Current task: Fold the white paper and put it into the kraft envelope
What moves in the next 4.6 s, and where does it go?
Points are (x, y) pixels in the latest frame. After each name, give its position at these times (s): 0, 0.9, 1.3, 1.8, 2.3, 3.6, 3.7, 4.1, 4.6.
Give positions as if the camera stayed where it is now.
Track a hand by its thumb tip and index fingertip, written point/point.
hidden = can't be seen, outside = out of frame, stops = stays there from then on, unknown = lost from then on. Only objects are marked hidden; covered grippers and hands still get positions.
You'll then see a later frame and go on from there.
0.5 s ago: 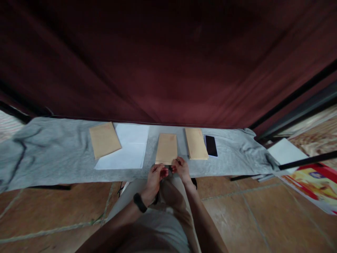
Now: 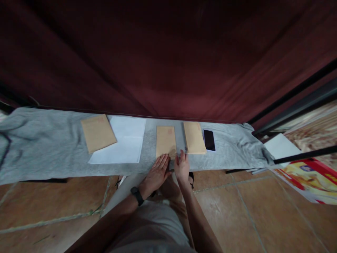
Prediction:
kraft envelope: (166, 143) (165, 142) (166, 143) (166, 142) (166, 143) (184, 134) (188, 136) (196, 137) (196, 137)
left hand: (169, 171)/(170, 159) (165, 173)/(168, 159) (165, 175)/(164, 159) (160, 174)/(162, 159) (164, 166)/(163, 154) (185, 152)/(182, 150) (188, 152)/(186, 150) (192, 148)/(191, 145) (188, 146)/(188, 143)
right hand: (177, 157)/(179, 151) (169, 168)/(169, 159) (174, 168)/(174, 159) (169, 167)/(169, 157) (171, 166)/(171, 157) (191, 152)/(188, 155) (193, 152)/(190, 156) stops

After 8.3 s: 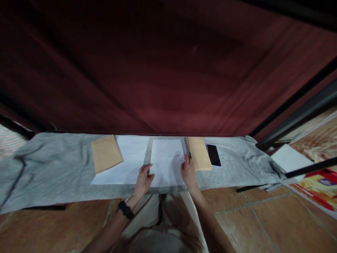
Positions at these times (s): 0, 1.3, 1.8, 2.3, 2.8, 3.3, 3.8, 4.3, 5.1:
white paper sheet: (167, 161) (167, 160) (167, 160) (168, 159) (168, 160) (168, 160) (168, 161) (168, 160) (168, 168)
left hand: (152, 175)/(153, 166) (172, 149)/(170, 142) (172, 149)/(168, 142) (171, 171)/(174, 162) (167, 180)/(167, 168) (164, 187)/(163, 172) (157, 189)/(157, 175) (149, 186)/(158, 178) (149, 184)/(155, 180)
right hand: (183, 164)/(183, 155) (174, 173)/(175, 163) (174, 173)/(175, 163) (175, 172)/(175, 163) (166, 167)/(166, 159) (175, 173)/(177, 164) (184, 185)/(188, 173) (179, 187)/(176, 175) (184, 184)/(181, 186)

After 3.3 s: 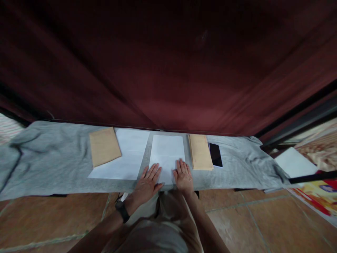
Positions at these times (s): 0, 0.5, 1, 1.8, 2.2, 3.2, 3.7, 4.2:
white paper sheet: (167, 158) (168, 158) (168, 157) (168, 167) (167, 166) (167, 161) stops
left hand: (162, 184)/(162, 170) (155, 186)/(156, 173) (147, 183)/(157, 175) (147, 181)/(154, 177) (147, 182)/(152, 180) (150, 165)/(148, 170) (150, 162)/(149, 166) (151, 162)/(149, 165)
right hand: (175, 171)/(177, 162) (183, 184)/(188, 172) (177, 186)/(176, 174) (183, 184)/(180, 185) (183, 182)/(180, 181) (183, 165)/(184, 168) (183, 162)/(185, 162) (172, 165)/(174, 156)

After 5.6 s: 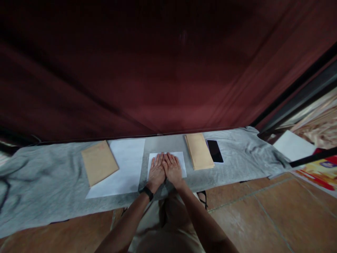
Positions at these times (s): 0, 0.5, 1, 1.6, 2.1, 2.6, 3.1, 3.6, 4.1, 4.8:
left hand: (163, 167)/(166, 157) (159, 162)/(155, 154) (159, 162)/(153, 154) (160, 162)/(154, 154) (158, 163)/(154, 155) (171, 168)/(168, 159) (159, 172)/(156, 162) stops
right hand: (164, 163)/(164, 156) (171, 162)/(175, 154) (173, 164)/(180, 155) (170, 163)/(174, 155) (174, 165)/(179, 155) (176, 166)/(180, 156) (168, 164)/(170, 156) (171, 165)/(175, 156) (178, 171)/(182, 160) (181, 179)/(185, 167)

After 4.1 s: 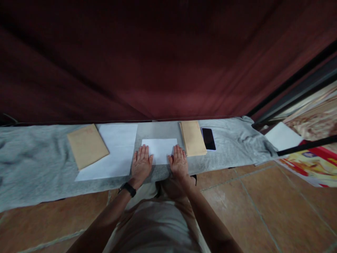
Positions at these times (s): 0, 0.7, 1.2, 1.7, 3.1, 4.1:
left hand: (151, 157)/(147, 147) (153, 159)/(149, 148) (151, 166)/(149, 154) unknown
right hand: (170, 157)/(175, 147) (173, 164)/(177, 154) (164, 171)/(167, 159) (170, 172)/(175, 160) (168, 163)/(163, 165) (168, 161)/(166, 152)

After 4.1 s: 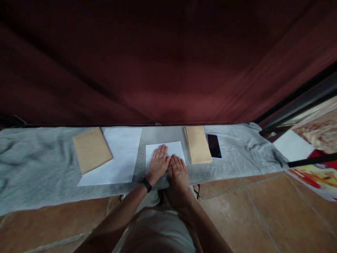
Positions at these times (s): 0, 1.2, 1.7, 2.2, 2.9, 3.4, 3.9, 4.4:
left hand: (168, 158)/(166, 148) (157, 159)/(153, 149) (157, 159)/(153, 149) (169, 160)/(167, 150) (149, 161)/(143, 153) (147, 160)/(146, 151) (146, 161)/(148, 153) (166, 157)/(166, 149)
right hand: (172, 168)/(170, 158) (163, 155)/(166, 146) (171, 158)/(175, 149) (173, 160)/(177, 151) (173, 160)/(176, 151) (175, 162)/(176, 152) (165, 158)/(165, 150) (167, 160)/(166, 151)

